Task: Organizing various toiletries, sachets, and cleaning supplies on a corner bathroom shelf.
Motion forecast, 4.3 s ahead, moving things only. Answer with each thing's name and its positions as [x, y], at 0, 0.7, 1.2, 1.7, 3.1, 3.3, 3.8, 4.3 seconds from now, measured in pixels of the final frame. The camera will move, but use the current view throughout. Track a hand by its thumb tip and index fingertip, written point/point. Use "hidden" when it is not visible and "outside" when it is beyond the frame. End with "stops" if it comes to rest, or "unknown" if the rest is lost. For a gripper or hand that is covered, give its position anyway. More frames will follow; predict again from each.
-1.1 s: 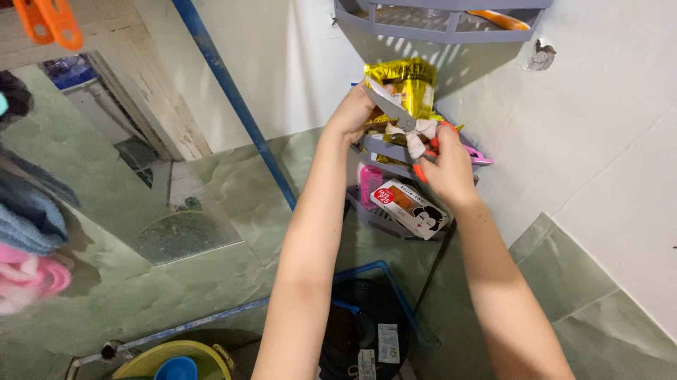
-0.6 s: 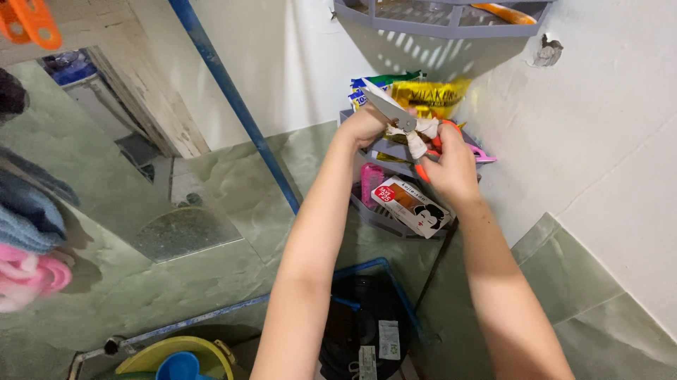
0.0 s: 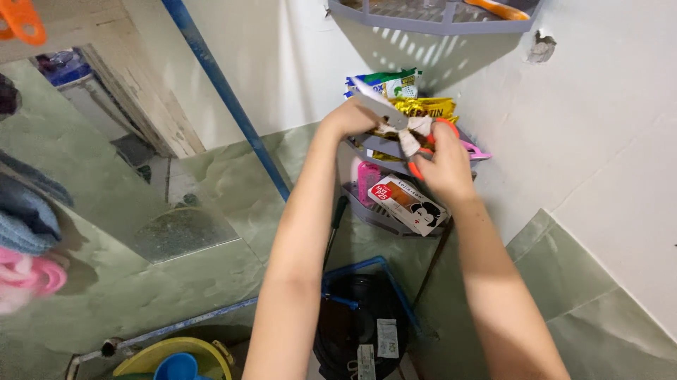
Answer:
orange-handled scissors: [402, 122] [415, 124] [397, 229] [439, 281] [400, 315] [399, 316] [405, 296] [407, 295]
gold keratin sachets: [423, 110] [422, 131] stops
white printed soap box: [407, 205] [407, 205] [407, 205] [407, 205] [357, 323] [372, 334] [392, 344] [382, 338]
left hand: [380, 121]/[386, 112] [390, 116]/[387, 108] [352, 205]/[360, 204] [421, 240]/[415, 219] [337, 297]/[343, 309] [352, 304]/[357, 317] [351, 306]/[351, 296] [381, 348]/[377, 323]
right hand: [417, 154]/[431, 136] [421, 154]/[434, 138] [401, 252]/[405, 236] [432, 300]/[438, 292] [407, 327]/[402, 314] [388, 363]/[387, 324] [401, 335]/[403, 325] [398, 336]/[399, 324]

